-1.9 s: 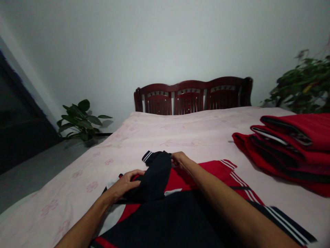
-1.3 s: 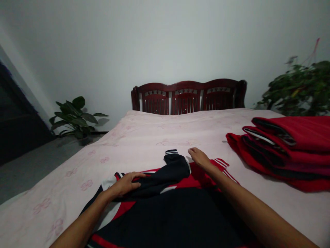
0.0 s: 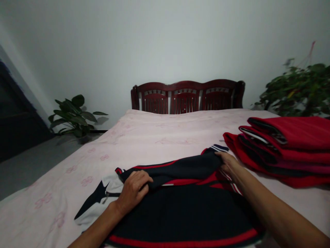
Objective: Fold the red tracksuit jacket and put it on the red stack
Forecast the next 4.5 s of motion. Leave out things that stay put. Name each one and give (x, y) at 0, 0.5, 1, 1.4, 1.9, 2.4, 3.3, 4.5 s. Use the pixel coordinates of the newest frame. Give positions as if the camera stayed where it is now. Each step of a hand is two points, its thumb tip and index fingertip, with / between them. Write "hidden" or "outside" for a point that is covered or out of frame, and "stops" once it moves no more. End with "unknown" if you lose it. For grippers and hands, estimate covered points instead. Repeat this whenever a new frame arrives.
left hand: (146, 182)/(152, 183) (143, 186)/(144, 189) (122, 171)/(126, 168) (153, 179)/(151, 169) (133, 169)/(132, 161) (163, 195)/(164, 179) (153, 195)/(154, 181) (153, 194)/(153, 182)

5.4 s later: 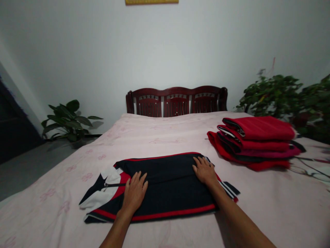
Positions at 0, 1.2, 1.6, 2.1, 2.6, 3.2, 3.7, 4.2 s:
red and navy tracksuit jacket: (162, 187) (158, 187) (157, 187) (157, 187) (145, 187) (143, 190) (151, 186) (167, 184)
left hand: (145, 182)/(146, 173) (169, 186)/(172, 172) (203, 188)/(197, 167) (204, 182)/(192, 162) (146, 179)/(148, 174) (166, 179)/(162, 168) (170, 168)/(166, 161) (184, 166)/(182, 160)
right hand: (194, 165)/(194, 158) (206, 166)/(208, 173) (206, 172)/(208, 172) (205, 166)/(200, 170) (154, 172)/(152, 165) (175, 167)/(176, 161) (177, 164)/(171, 165) (191, 154)/(181, 154)

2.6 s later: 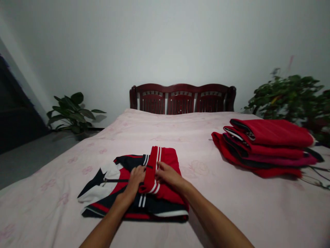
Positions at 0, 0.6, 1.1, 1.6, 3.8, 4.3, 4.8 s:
red and navy tracksuit jacket: (144, 186) (142, 188) (150, 185) (167, 184) (229, 108) (245, 115) (262, 121)
left hand: (145, 178)/(148, 173) (167, 179)/(163, 167) (172, 168)/(167, 160) (186, 168)/(184, 161) unknown
right hand: (155, 171)/(153, 164) (177, 167)/(178, 161) (179, 165)/(173, 165) (195, 155)/(184, 154) (246, 104)/(249, 100) unknown

